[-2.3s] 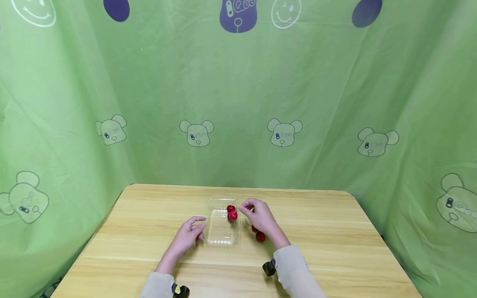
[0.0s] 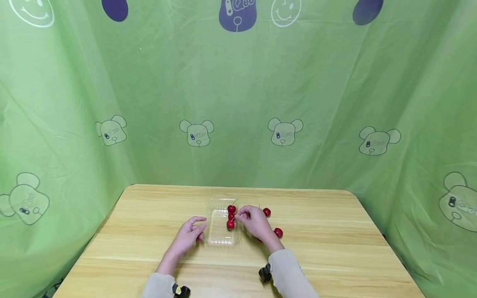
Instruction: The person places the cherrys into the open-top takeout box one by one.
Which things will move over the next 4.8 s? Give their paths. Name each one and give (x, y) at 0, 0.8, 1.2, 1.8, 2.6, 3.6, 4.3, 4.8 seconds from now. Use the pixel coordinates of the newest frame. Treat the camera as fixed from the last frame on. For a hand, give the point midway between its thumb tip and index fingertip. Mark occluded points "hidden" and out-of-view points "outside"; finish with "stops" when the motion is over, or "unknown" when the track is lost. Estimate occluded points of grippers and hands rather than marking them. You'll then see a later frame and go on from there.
right hand: (248, 215) (249, 215) (250, 215) (257, 212) (278, 210) (281, 220) (280, 225) (281, 219)

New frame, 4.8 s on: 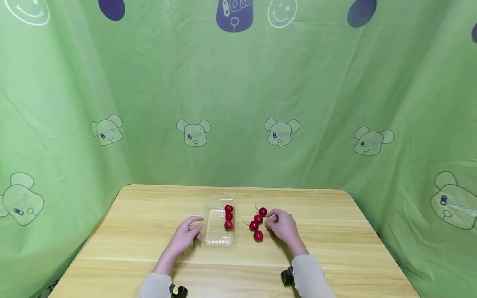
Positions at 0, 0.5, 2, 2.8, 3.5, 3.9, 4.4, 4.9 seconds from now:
red cherry: hidden (273, 226) (266, 221) (259, 219) (248, 220) (242, 222) (237, 224) (232, 227)
right hand: (278, 219) (281, 211) (280, 208) (273, 208) (263, 208) (258, 210) (251, 212) (246, 215)

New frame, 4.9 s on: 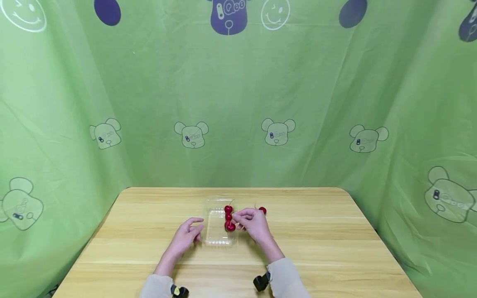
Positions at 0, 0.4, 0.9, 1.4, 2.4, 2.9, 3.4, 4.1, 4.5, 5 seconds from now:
right hand: (245, 215) (244, 217) (244, 219) (243, 221) (250, 219) (272, 213) (281, 224) (280, 233) stops

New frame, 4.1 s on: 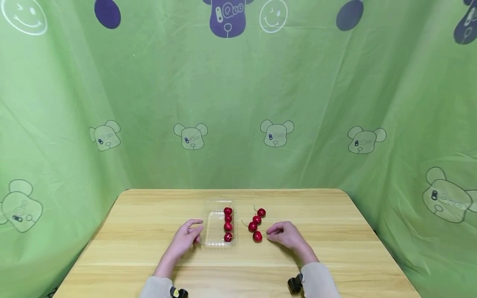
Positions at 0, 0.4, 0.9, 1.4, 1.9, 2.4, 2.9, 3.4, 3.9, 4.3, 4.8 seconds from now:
red cherry: (257, 237) (258, 234) (258, 234) (258, 234) (259, 233) (258, 226) (254, 219) (246, 215) (237, 209) (228, 206) (223, 205)
right hand: (279, 234) (280, 234) (280, 234) (281, 234) (282, 235) (281, 228) (277, 221) (270, 217) (261, 210) (251, 206) (244, 203)

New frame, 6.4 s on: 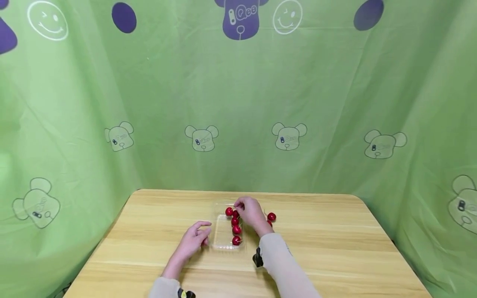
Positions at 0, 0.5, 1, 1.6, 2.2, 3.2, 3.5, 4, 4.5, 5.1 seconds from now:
right hand: (248, 207) (245, 206) (246, 207) (249, 205) (263, 203) (279, 210) (275, 214) stops

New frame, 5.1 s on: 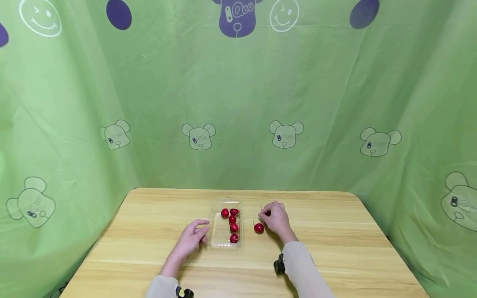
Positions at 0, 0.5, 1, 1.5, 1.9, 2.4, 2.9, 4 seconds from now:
red cherry: hidden hidden hidden (267, 218) (266, 214) (258, 213) (250, 210) (233, 213)
right hand: (272, 214) (273, 211) (273, 209) (272, 208) (273, 205) (273, 204) (269, 202) (253, 208)

